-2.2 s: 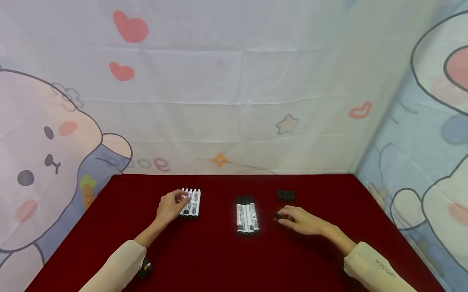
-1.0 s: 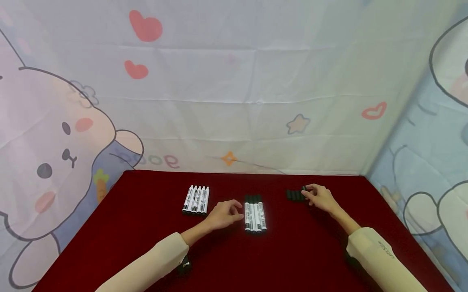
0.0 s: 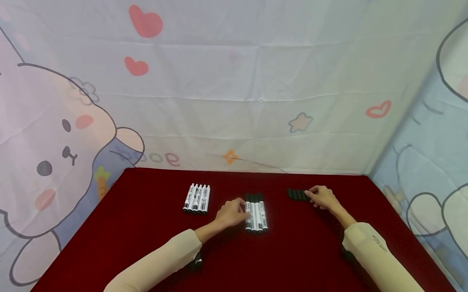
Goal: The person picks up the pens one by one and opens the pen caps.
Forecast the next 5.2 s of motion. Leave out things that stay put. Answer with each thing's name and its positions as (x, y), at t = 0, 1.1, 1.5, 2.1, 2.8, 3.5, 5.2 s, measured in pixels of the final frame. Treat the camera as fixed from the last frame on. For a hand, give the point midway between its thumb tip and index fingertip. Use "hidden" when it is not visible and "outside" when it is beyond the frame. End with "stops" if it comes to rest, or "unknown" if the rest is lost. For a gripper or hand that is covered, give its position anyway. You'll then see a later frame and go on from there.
white marker pen: (249, 216) (237, 222) (232, 219) (236, 216) (244, 218) (244, 221) (225, 211)
black pen cap: (248, 198) (246, 205) (244, 201) (255, 206) (264, 220) (264, 223) (299, 215)
left hand: (246, 206) (239, 215) (235, 211) (235, 212) (242, 214) (246, 219) (224, 210)
right hand: (302, 189) (295, 204) (288, 206) (277, 208) (259, 215) (258, 223) (292, 214)

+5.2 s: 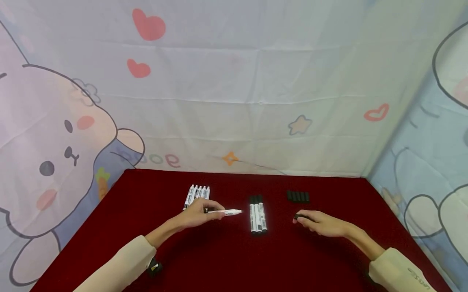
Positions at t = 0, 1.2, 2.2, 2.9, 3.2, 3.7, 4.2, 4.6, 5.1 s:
white marker pen: (224, 212) (207, 207) (187, 185) (183, 193) (183, 197) stops
black pen cap: (298, 216) (287, 219) (287, 221) (289, 221) (289, 224) (288, 225) (288, 224) (289, 219) (294, 212)
left hand: (224, 211) (210, 202) (189, 180) (185, 185) (187, 189) (188, 193) (188, 193) (188, 189) (204, 191)
right hand: (291, 215) (282, 217) (282, 219) (285, 219) (284, 222) (284, 224) (282, 223) (285, 219) (290, 210)

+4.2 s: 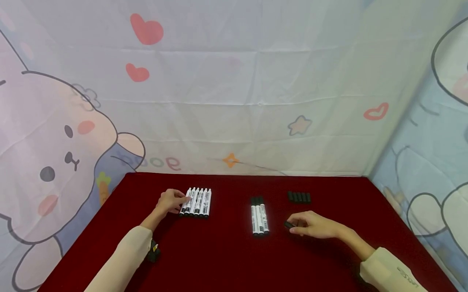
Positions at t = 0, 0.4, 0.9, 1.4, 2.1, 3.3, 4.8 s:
black pen cap: (290, 225) (291, 220) (296, 212) (306, 200) (314, 194) (314, 197) (312, 198)
white marker pen: (254, 220) (254, 220) (254, 220) (254, 220) (254, 220) (255, 220) (236, 215)
left hand: (189, 195) (189, 191) (205, 193) (222, 205) (243, 217) (252, 212) (235, 211)
right hand: (284, 224) (286, 220) (292, 211) (298, 200) (307, 191) (309, 189) (285, 204)

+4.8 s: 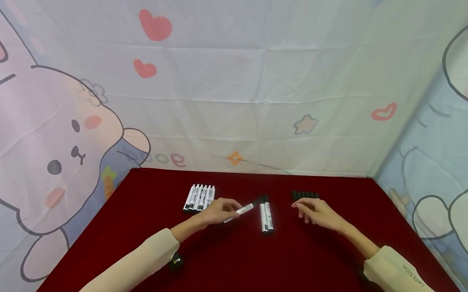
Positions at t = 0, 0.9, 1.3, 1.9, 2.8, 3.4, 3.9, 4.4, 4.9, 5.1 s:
white marker pen: (240, 213) (253, 220) (252, 218) (214, 211) (219, 209) (205, 202) (192, 192) (186, 192) (186, 197) (186, 198)
black pen cap: (257, 203) (272, 221) (271, 220) (319, 206) (299, 215) (294, 217) (293, 218) (292, 220) stops
left hand: (239, 209) (250, 216) (254, 217) (217, 209) (220, 208) (209, 196) (195, 187) (190, 185) (189, 190) (189, 191)
right hand: (289, 203) (263, 217) (264, 218) (308, 204) (292, 212) (290, 213) (289, 215) (288, 216) stops

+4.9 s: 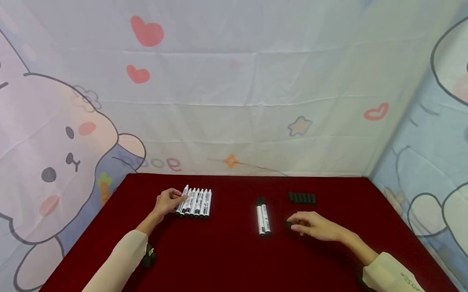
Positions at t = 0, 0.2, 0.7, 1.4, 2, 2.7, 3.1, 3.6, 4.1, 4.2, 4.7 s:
black pen cap: (289, 224) (289, 224) (289, 225) (296, 218) (302, 203) (318, 189) (318, 193) (318, 196) stops
left hand: (186, 193) (186, 195) (185, 195) (185, 191) (205, 195) (236, 205) (248, 207) (254, 207) stops
right hand: (285, 220) (285, 221) (286, 221) (292, 215) (297, 202) (311, 187) (311, 190) (312, 192) stops

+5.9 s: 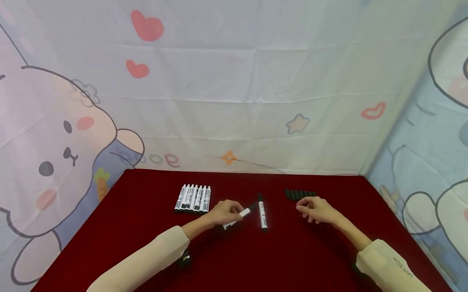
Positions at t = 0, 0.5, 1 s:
right hand: (291, 203) (275, 207) unknown

